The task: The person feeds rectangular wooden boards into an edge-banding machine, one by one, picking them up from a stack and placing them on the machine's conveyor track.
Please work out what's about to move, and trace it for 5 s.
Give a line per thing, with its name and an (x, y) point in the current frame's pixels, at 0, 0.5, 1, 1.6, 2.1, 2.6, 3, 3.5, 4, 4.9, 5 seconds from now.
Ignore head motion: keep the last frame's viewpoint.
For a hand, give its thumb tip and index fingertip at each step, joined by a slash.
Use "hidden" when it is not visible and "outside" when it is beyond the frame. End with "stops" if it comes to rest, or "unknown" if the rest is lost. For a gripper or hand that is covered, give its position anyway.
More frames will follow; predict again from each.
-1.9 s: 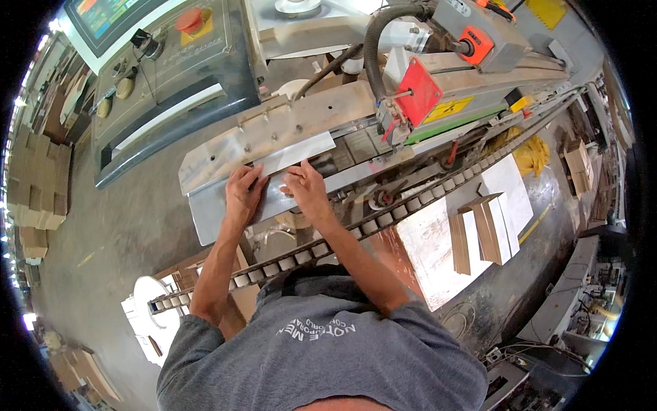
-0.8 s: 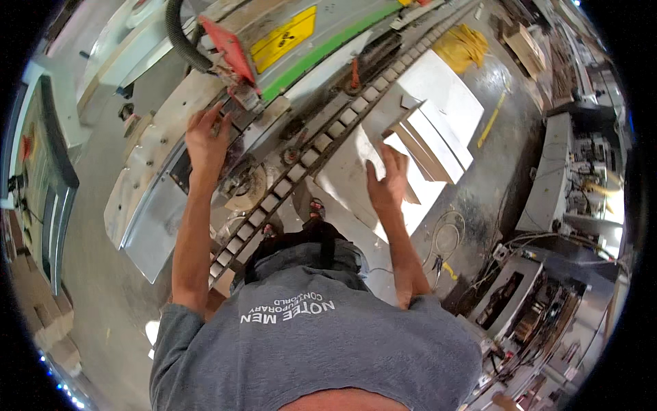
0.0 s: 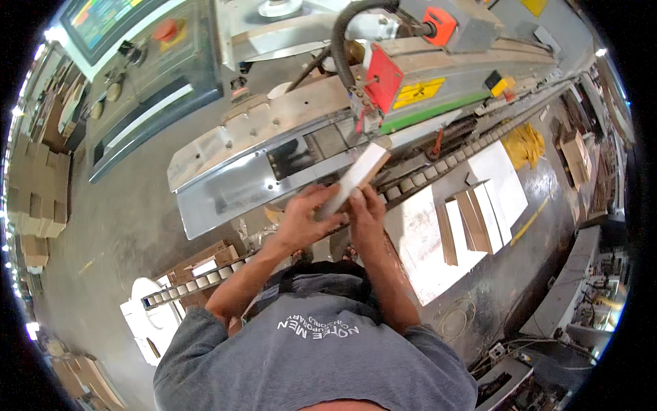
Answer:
white laminated board: (353, 180) (262, 158) (260, 155) (283, 143) (327, 124) hidden hidden hidden hidden hidden hidden
white laminated board: (456, 229) (456, 229) (456, 229) (456, 229) (456, 229) (456, 229) (456, 216) (290, 170) (250, 160) (287, 141) (297, 136)
left hand: (338, 220)/(338, 190) (246, 182)/(241, 165) (238, 180)/(233, 168) (259, 168)/(254, 156) (315, 144)/(311, 134) (327, 140)/(324, 129) (337, 185)/(336, 168) (275, 198)/(273, 175) (228, 188)/(220, 173) (264, 166)/(259, 153) (273, 162)/(268, 149)
right hand: (356, 193)/(348, 185) (264, 178)/(278, 162) (259, 175)/(271, 163) (282, 159)/(288, 154) (337, 143)/(340, 133) (439, 227)/(457, 215) (444, 233)/(459, 221) (300, 188)/(300, 175) (248, 176)/(256, 178) (285, 157)/(291, 163) (296, 150)/(302, 158)

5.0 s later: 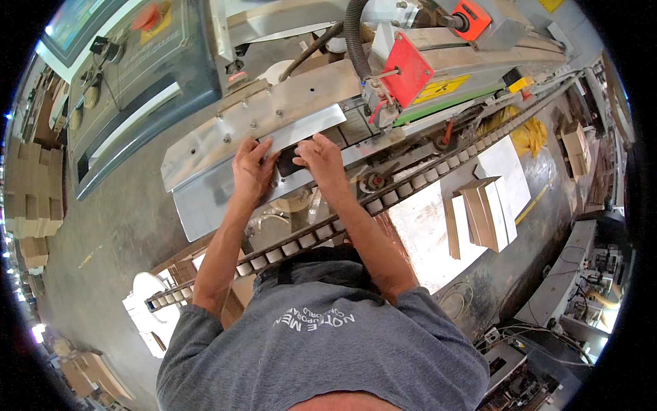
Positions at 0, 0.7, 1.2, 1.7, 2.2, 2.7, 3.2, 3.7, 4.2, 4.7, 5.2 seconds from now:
white laminated board: (303, 128) (347, 109) hidden hidden hidden hidden hidden hidden hidden hidden hidden
white laminated board: (461, 225) (461, 225) (459, 218) (325, 180) (245, 157) (245, 158) (281, 139) (331, 117) hidden hidden hidden
white laminated board: hidden hidden hidden (460, 226) (460, 226) (460, 226) (460, 226) (460, 226) (460, 226) (453, 210) (286, 166)
left hand: (276, 155)/(270, 141) (337, 118)/(332, 103) (337, 161)/(336, 147) (308, 210)/(305, 182) (228, 184)/(218, 170) (226, 180)/(218, 167) (255, 165)/(248, 153) (307, 139)/(300, 127) (341, 119)/(335, 105) (356, 191)/(354, 170) (270, 189)/(267, 168)
right hand: (302, 144)/(308, 152) (405, 189)/(411, 172) (452, 233)/(469, 222) (319, 195)/(309, 189) (249, 173)/(258, 161) (246, 173)/(255, 177) (279, 156)/(286, 161) (335, 132)/(334, 136) (440, 218)/(454, 205) (439, 228)/(454, 218) (293, 183)/(289, 171)

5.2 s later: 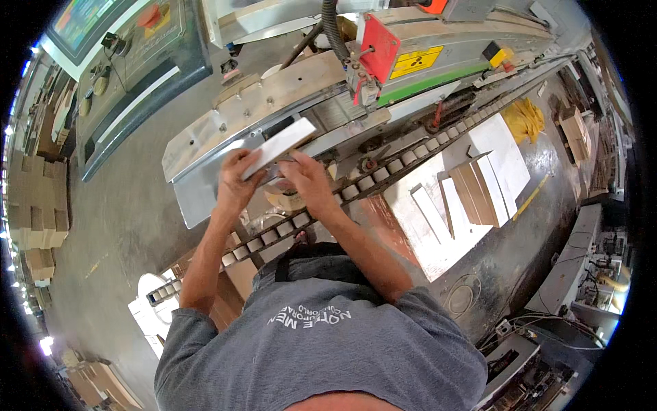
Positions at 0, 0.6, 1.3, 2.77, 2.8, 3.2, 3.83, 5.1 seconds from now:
white laminated board: (277, 148) (250, 139) (281, 120) hidden hidden hidden hidden hidden
white laminated board: (454, 207) (454, 207) (454, 207) (395, 190) (386, 184) (264, 143) (252, 136) hidden
left hand: (264, 174)/(260, 153) (227, 168)/(221, 154) (255, 148)/(250, 138) (358, 218)/(361, 179) (356, 219)/(359, 180) (255, 167)/(251, 147) (234, 164)/(228, 152) (326, 109)/(320, 95)
right hand: (285, 164)/(282, 155) (250, 158)/(255, 158) (281, 135)/(288, 143) (412, 188)/(407, 173) (403, 182)/(398, 167) (274, 164)/(280, 150) (254, 153)/(258, 154) (431, 200)/(443, 186)

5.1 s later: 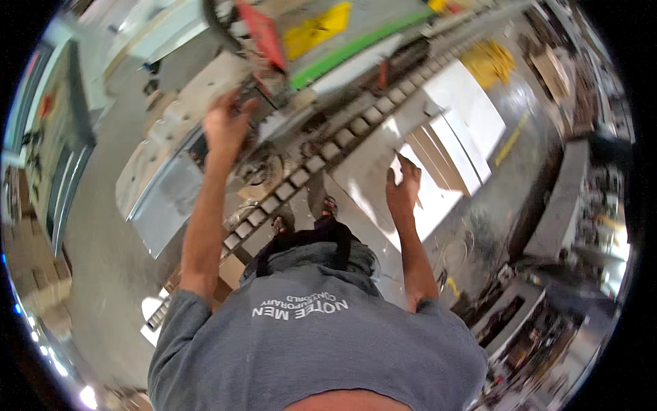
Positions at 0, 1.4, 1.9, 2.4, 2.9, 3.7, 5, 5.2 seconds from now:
white laminated board: (414, 170) (168, 170) (169, 166) (205, 124) (250, 92) hidden hidden hidden
white laminated board: hidden (415, 176) (415, 176) (415, 176) (415, 176) (413, 167) (279, 157) (198, 167)
left hand: (248, 104)/(238, 91) (171, 194)/(158, 183) (172, 190)/(164, 180) (197, 155)/(191, 146) (244, 112)/(240, 104) (243, 148)/(240, 139) (265, 202)/(254, 164) (198, 199)/(185, 175)
right hand: (391, 171)/(401, 154) (182, 183)/(187, 170) (180, 182)/(186, 182) (211, 138)/(221, 144) (284, 118)/(283, 113) (400, 189)/(414, 170) (285, 166)/(285, 156) (214, 183)/(216, 169)

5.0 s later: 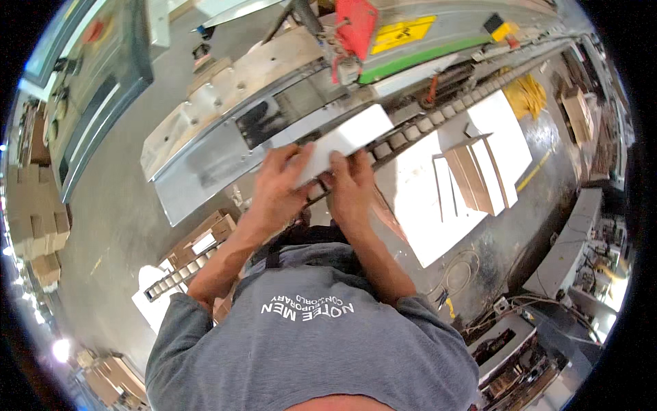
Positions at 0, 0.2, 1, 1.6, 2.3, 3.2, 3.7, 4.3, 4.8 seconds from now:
white laminated board: (344, 143) (250, 137) (229, 119) (293, 80) hidden hidden hidden hidden hidden
white laminated board: (490, 175) (490, 175) (490, 175) (490, 175) (490, 175) (466, 176) (475, 170) (222, 147) (203, 138)
stack of white boards: (478, 178) (478, 178) (478, 178) (478, 178) (478, 178) (452, 179) (463, 175) stops
left hand: (310, 187)/(309, 147) (235, 173)/(227, 146) (215, 149)/(212, 138) (279, 106)/(276, 99) (428, 161)/(433, 141) (437, 154)/(439, 145) (430, 185)/(429, 155) (225, 170)/(219, 145) (203, 163)/(196, 152)
right hand: (339, 154)/(337, 145) (258, 159)/(260, 145) (236, 134)/(243, 137) (307, 91)/(306, 97) (461, 218)/(469, 214) (465, 219)/(487, 220) (462, 212)/(479, 203) (245, 190)/(249, 164) (218, 153)/(222, 146)

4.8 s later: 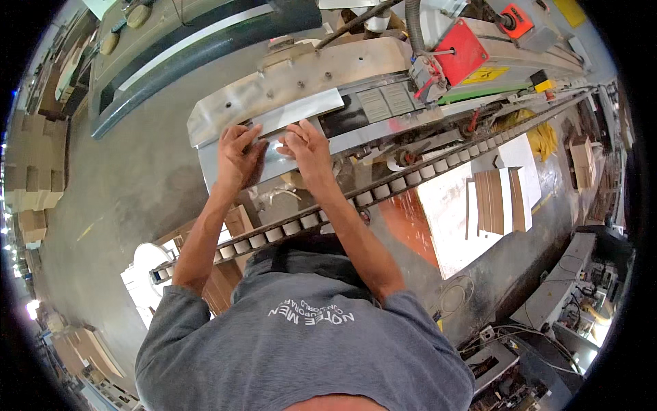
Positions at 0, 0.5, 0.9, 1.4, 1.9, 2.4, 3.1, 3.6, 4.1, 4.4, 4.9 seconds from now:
white laminated board: (296, 112) (346, 93) (399, 84) hidden hidden hidden hidden hidden hidden hidden hidden
white laminated board: (506, 200) (506, 200) (506, 200) (503, 189) (480, 180) (306, 117) (294, 113) (339, 97) (386, 87) (401, 82) hidden
white laminated board: hidden hidden hidden hidden (504, 201) (504, 201) (504, 201) (504, 201) (504, 201) (504, 201) (497, 190)
left hand: (263, 142)/(259, 128) (310, 118)/(307, 110) (369, 101)/(368, 95) (393, 108)/(394, 99) (423, 189)/(431, 158) (286, 146)/(283, 127) (264, 138)/(261, 125) (303, 119)/(301, 108) (367, 102)/(365, 94) (395, 95)/(394, 82) (375, 129)/(375, 119)
right hand: (290, 134)/(290, 128) (335, 115)/(338, 121) (389, 107)/(389, 101) (495, 194)/(510, 183) (478, 186)/(475, 177) (311, 146)/(313, 130) (292, 134)/(297, 123) (334, 115)/(336, 117) (397, 111)/(396, 99) (466, 166)/(473, 152) (488, 200)/(503, 188)

